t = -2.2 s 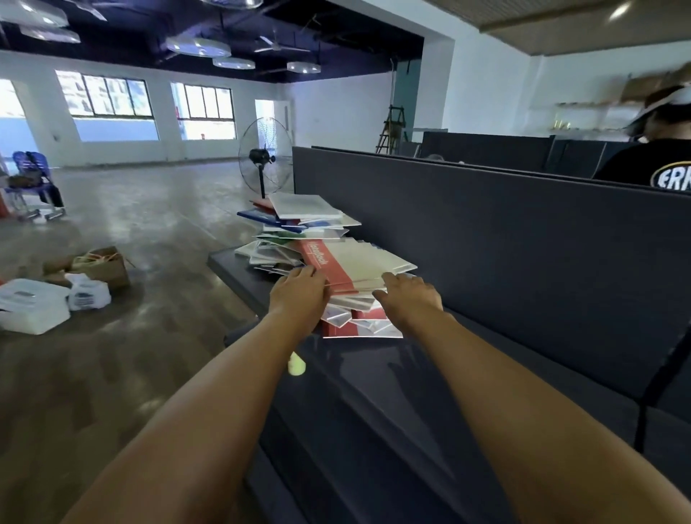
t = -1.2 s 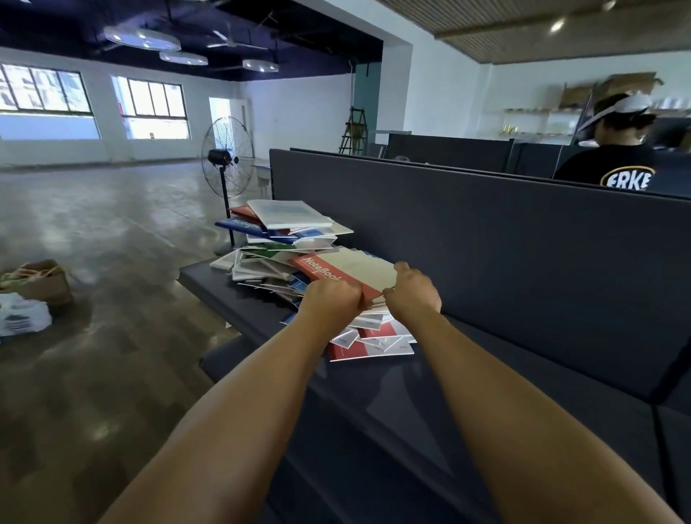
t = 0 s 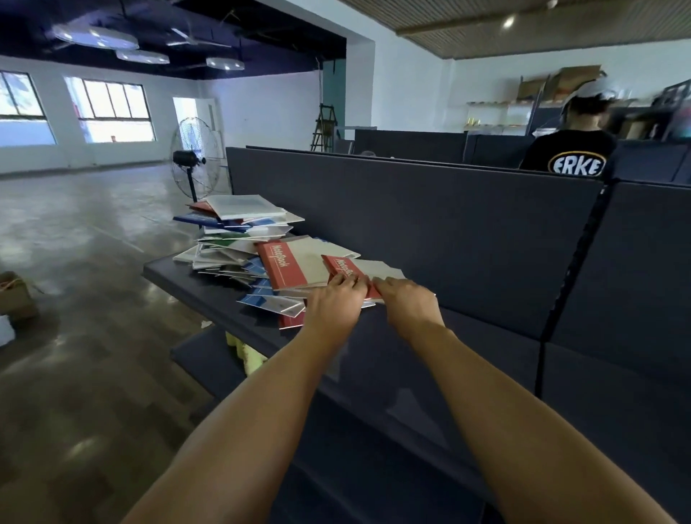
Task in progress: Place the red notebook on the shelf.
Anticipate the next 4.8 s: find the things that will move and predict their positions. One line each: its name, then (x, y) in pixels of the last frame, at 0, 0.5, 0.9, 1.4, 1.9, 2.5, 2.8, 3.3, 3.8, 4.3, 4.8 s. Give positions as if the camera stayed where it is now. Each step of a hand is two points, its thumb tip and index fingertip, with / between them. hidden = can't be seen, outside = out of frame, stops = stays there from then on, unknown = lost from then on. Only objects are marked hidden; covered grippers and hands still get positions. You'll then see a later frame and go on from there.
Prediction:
red and beige notebooks: (369, 277) (474, 331) (666, 451) outside outside outside outside outside outside outside outside
left hand: (349, 293)/(361, 271) (444, 344)/(464, 320) (606, 458)/(674, 431) outside outside outside outside outside outside outside outside
right hand: (392, 297)/(376, 274) (497, 353)/(480, 331) outside/(689, 466) outside outside outside outside outside outside outside outside

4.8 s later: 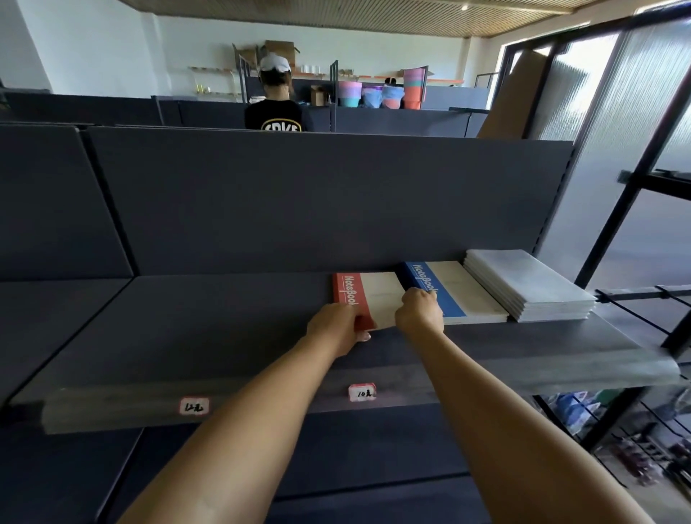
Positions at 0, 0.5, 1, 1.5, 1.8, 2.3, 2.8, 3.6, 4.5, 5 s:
left hand: (368, 331)/(362, 311) (363, 325)/(360, 312) (363, 326)/(353, 302) (215, 342)/(198, 328) (50, 385)/(37, 370) outside outside outside outside outside
right hand: (409, 317)/(408, 300) (403, 318)/(404, 303) (390, 313)/(393, 306) (304, 321)/(306, 310) (164, 331)/(182, 324) outside outside outside outside outside

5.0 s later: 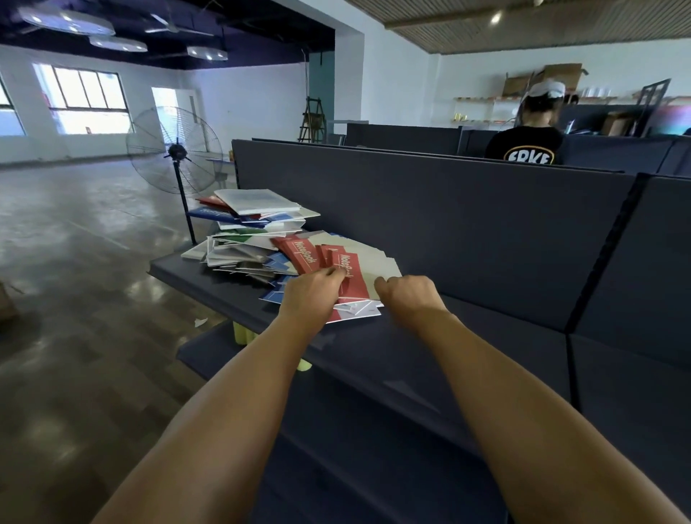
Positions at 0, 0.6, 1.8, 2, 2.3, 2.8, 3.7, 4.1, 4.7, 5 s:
red and beige notebooks: (360, 273) (442, 294) outside outside outside outside outside outside outside outside
left hand: (334, 285)/(342, 262) (413, 303)/(426, 287) outside outside outside outside outside outside outside outside
right hand: (402, 293)/(386, 283) (486, 313)/(465, 282) outside outside unknown

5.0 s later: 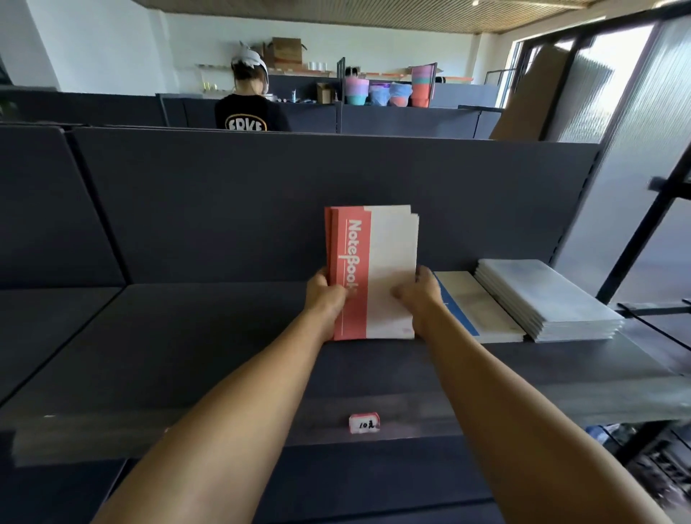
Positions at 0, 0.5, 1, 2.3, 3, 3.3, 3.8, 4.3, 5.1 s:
red and beige notebooks: (374, 273) (378, 271) (375, 308) (367, 300) stops
left hand: (355, 290)/(346, 268) (342, 306)/(336, 286) (359, 312)/(339, 298) (187, 347)/(168, 344) outside outside outside outside outside
right hand: (399, 294)/(402, 274) (411, 306)/(413, 297) (415, 318)/(416, 300) (266, 329)/(277, 321) outside outside outside outside outside

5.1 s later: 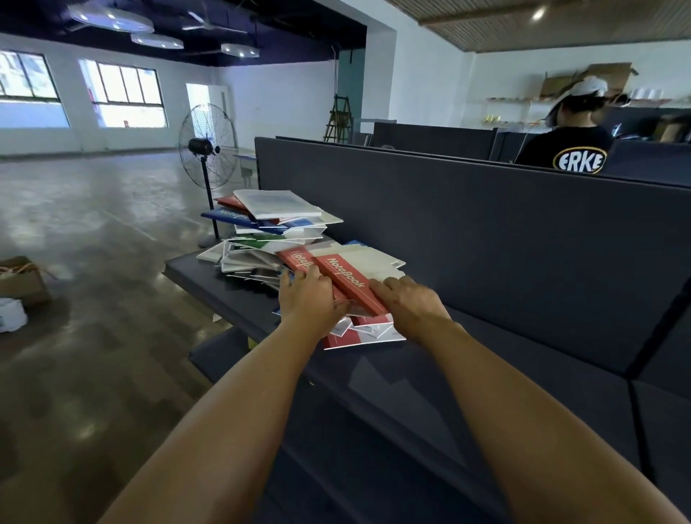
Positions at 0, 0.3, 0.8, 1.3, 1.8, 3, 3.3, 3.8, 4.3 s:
red and beige notebook: (365, 277) (377, 271) (433, 289) (541, 339) outside hidden hidden hidden outside
red and beige notebook: (308, 260) (320, 269) (354, 274) (445, 312) (620, 415) hidden hidden outside hidden
left hand: (354, 296)/(327, 279) (349, 297)/(332, 287) (345, 304)/(349, 274) (421, 334)/(441, 298) (564, 425)/(605, 390) unknown
right hand: (393, 303)/(372, 274) (407, 297)/(389, 263) (449, 309)/(428, 273) (557, 370)/(538, 323) outside unknown

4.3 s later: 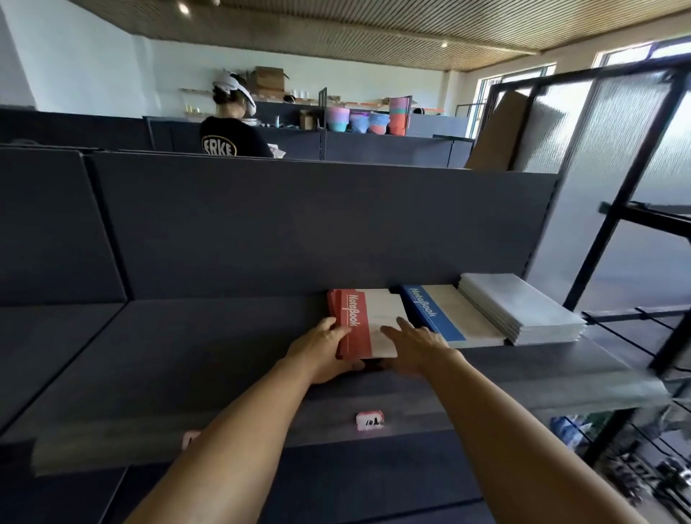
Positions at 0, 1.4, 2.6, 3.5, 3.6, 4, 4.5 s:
left hand: (364, 363)/(351, 322) (251, 346)/(232, 333) outside outside outside outside outside
right hand: (380, 364)/(378, 325) (300, 347)/(307, 321) outside outside outside outside outside

